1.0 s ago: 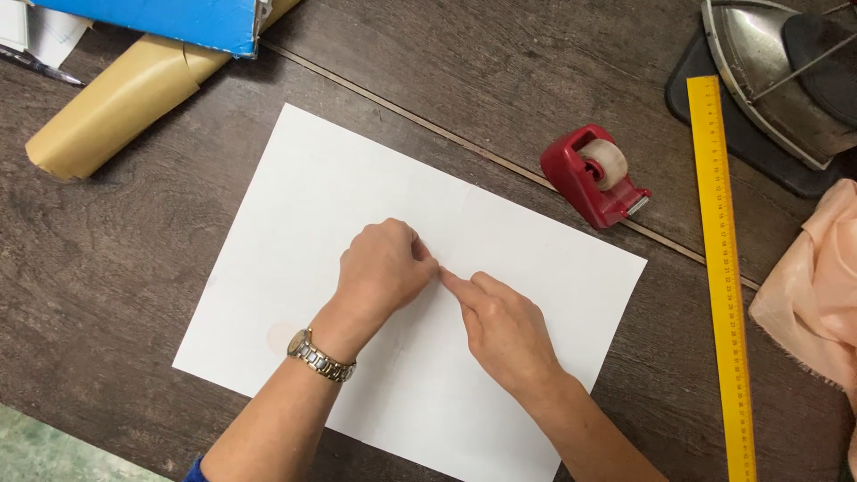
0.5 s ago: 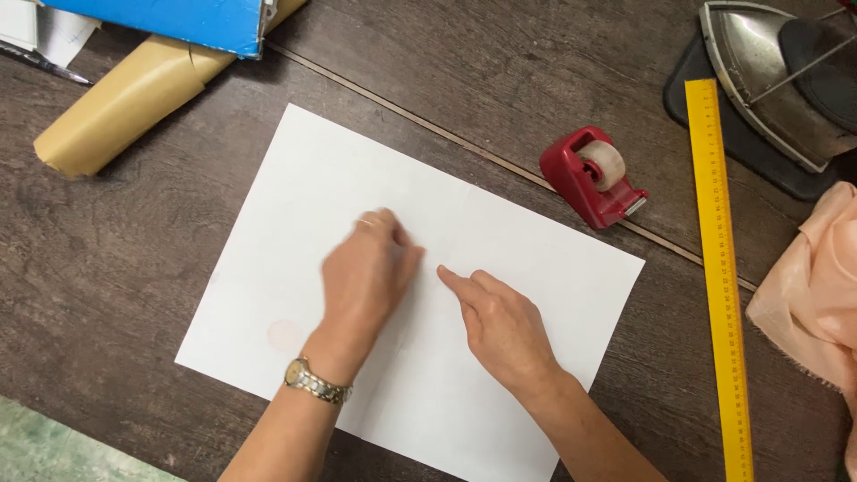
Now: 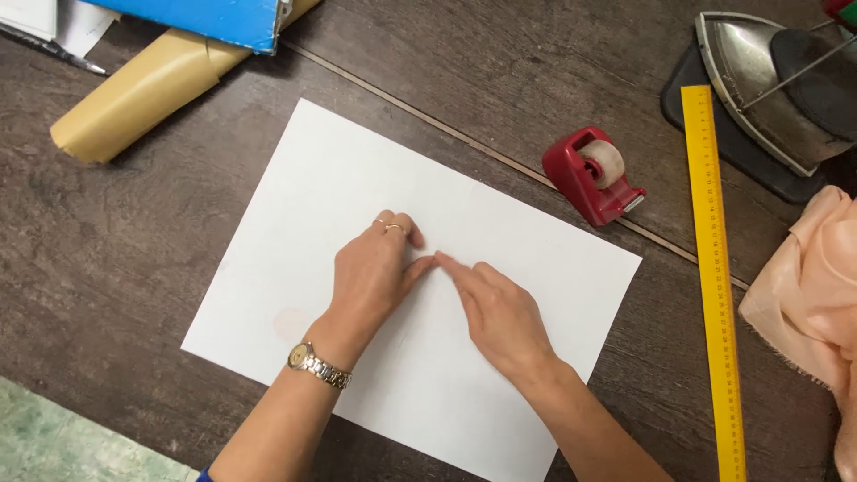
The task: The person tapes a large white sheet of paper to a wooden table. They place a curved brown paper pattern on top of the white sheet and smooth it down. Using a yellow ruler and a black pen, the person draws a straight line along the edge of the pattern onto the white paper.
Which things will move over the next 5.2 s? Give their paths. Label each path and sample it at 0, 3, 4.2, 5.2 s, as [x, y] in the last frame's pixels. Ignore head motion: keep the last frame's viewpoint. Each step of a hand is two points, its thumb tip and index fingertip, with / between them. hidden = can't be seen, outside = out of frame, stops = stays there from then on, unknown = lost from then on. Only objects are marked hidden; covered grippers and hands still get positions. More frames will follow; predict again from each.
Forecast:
large white paper sheet: [412, 292] [412, 292] [415, 322] [445, 273]
curved brown paper pattern: [154, 84] [154, 84] [154, 84] [242, 279]
left hand: [426, 262]/[414, 249] [265, 251]/[282, 232] [259, 219]/[254, 222] [191, 313]/[208, 300]
right hand: [467, 285]/[445, 265] [646, 59]/[655, 45] [590, 392]/[582, 415] [456, 448]/outside

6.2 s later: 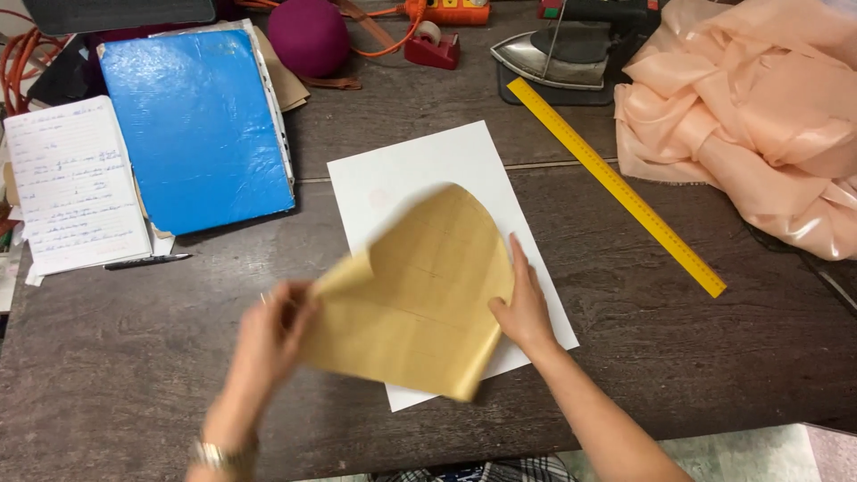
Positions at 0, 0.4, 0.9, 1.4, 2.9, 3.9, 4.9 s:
curved brown paper pattern: [415, 297] [431, 261] [490, 272] [484, 289] [475, 287] [450, 295] [453, 292]
left hand: [315, 306]/[318, 297] [346, 216]/[360, 213] [409, 271]/[418, 243] [407, 274]/[411, 259] [378, 277]/[367, 271] [349, 295]/[338, 285] [347, 301]/[356, 268]
right hand: [499, 304]/[514, 235] [503, 328]/[494, 312] [578, 264]/[576, 260] [456, 335]/[478, 337] [559, 318]/[565, 309] [546, 317]/[563, 290] [564, 320]/[578, 324]

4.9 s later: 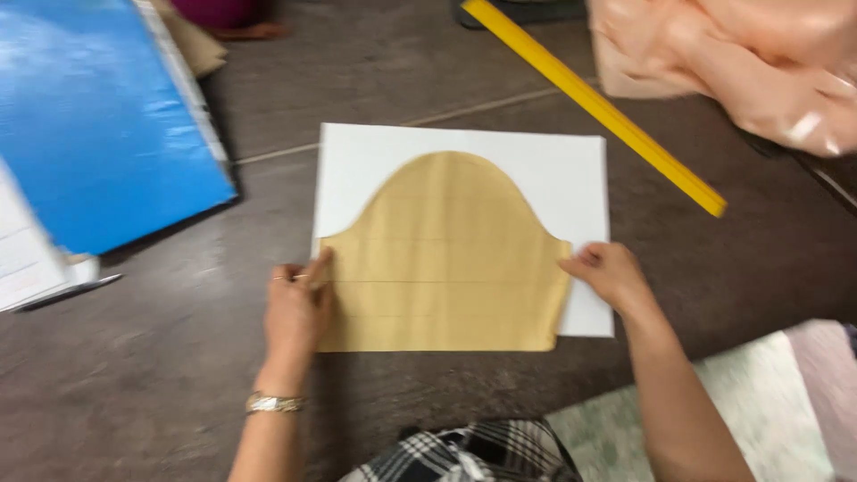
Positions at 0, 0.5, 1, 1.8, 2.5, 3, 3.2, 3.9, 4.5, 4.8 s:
right hand: [565, 268]/[579, 269] [564, 271]/[576, 253] [566, 284]/[569, 257] [564, 290]/[564, 244] stops

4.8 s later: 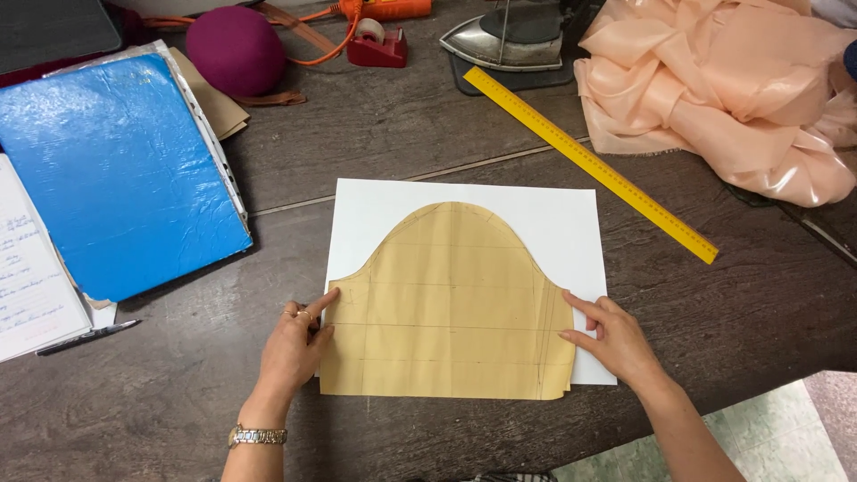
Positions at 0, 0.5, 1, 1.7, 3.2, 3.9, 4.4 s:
curved brown paper pattern: [449, 309] [449, 309] [449, 308] [448, 309] [445, 318] [455, 319] [409, 311]
yellow ruler: [589, 162] [589, 162] [589, 162] [589, 162] [589, 162] [589, 162] [559, 142]
left hand: [328, 333]/[335, 292] [329, 333]/[336, 293] [329, 333]/[335, 293] [329, 335]/[335, 294] [370, 323]/[361, 331] [478, 317]/[385, 273] [443, 329]/[382, 275]
right hand: [565, 337]/[567, 295] [565, 336]/[568, 295] [565, 337]/[568, 296] [566, 338]/[568, 295] [564, 341]/[564, 297] [567, 342]/[562, 297] [618, 199]/[618, 177]

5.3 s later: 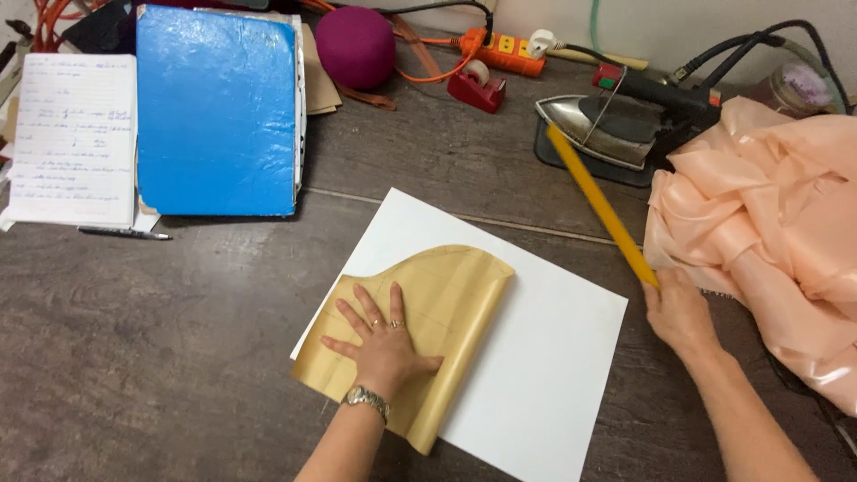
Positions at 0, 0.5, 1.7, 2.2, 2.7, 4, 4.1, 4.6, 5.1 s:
curved brown paper pattern: [406, 337] [404, 337] [405, 336] [409, 327] [414, 331] [421, 332] stops
yellow ruler: [603, 208] hidden [544, 260] [597, 269] stops
left hand: [444, 363]/[392, 286] [444, 361]/[393, 284] [446, 364]/[394, 286] [452, 355]/[398, 281] [458, 357]/[400, 282] [447, 352]/[400, 279] [433, 344]/[388, 279] stops
right hand: [646, 286]/[656, 289] [426, 272]/[408, 275] [550, 276]/[555, 244] [596, 286]/[613, 259] [456, 303]/[450, 298] [441, 348]/[459, 279] stops

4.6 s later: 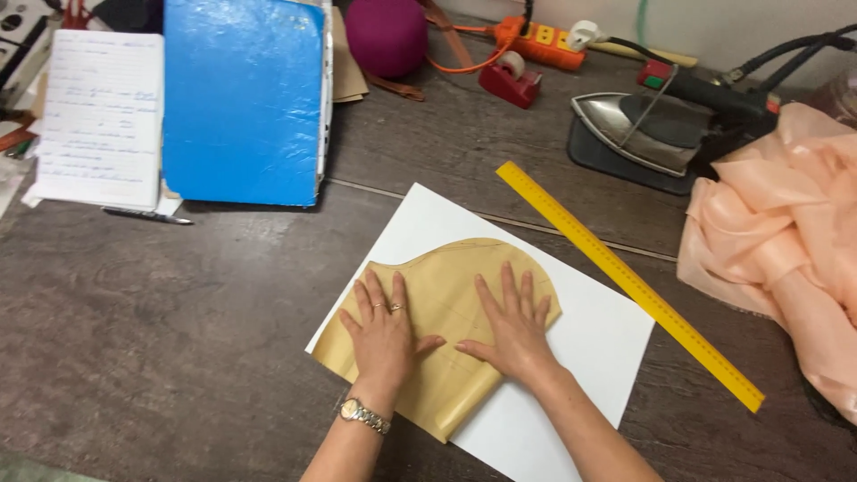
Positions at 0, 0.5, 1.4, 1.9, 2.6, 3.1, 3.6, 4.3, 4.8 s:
curved brown paper pattern: [435, 332] [435, 332] [437, 333] [436, 334] [438, 333] [431, 333] [432, 333] [446, 342] [451, 343]
left hand: [443, 346]/[397, 277] [440, 351]/[395, 281] [441, 348]/[392, 279] [441, 350]/[392, 280] [443, 345]/[397, 278] [435, 336]/[396, 286] [450, 366]/[426, 284] [453, 370]/[425, 287] [454, 371]/[426, 286]
right hand: [454, 349]/[478, 278] [456, 352]/[478, 284] [453, 352]/[476, 283] [451, 352]/[477, 282] [454, 353]/[478, 283] [457, 357]/[476, 285] [458, 357]/[476, 285] [565, 402]/[559, 405] [554, 413]/[567, 408]

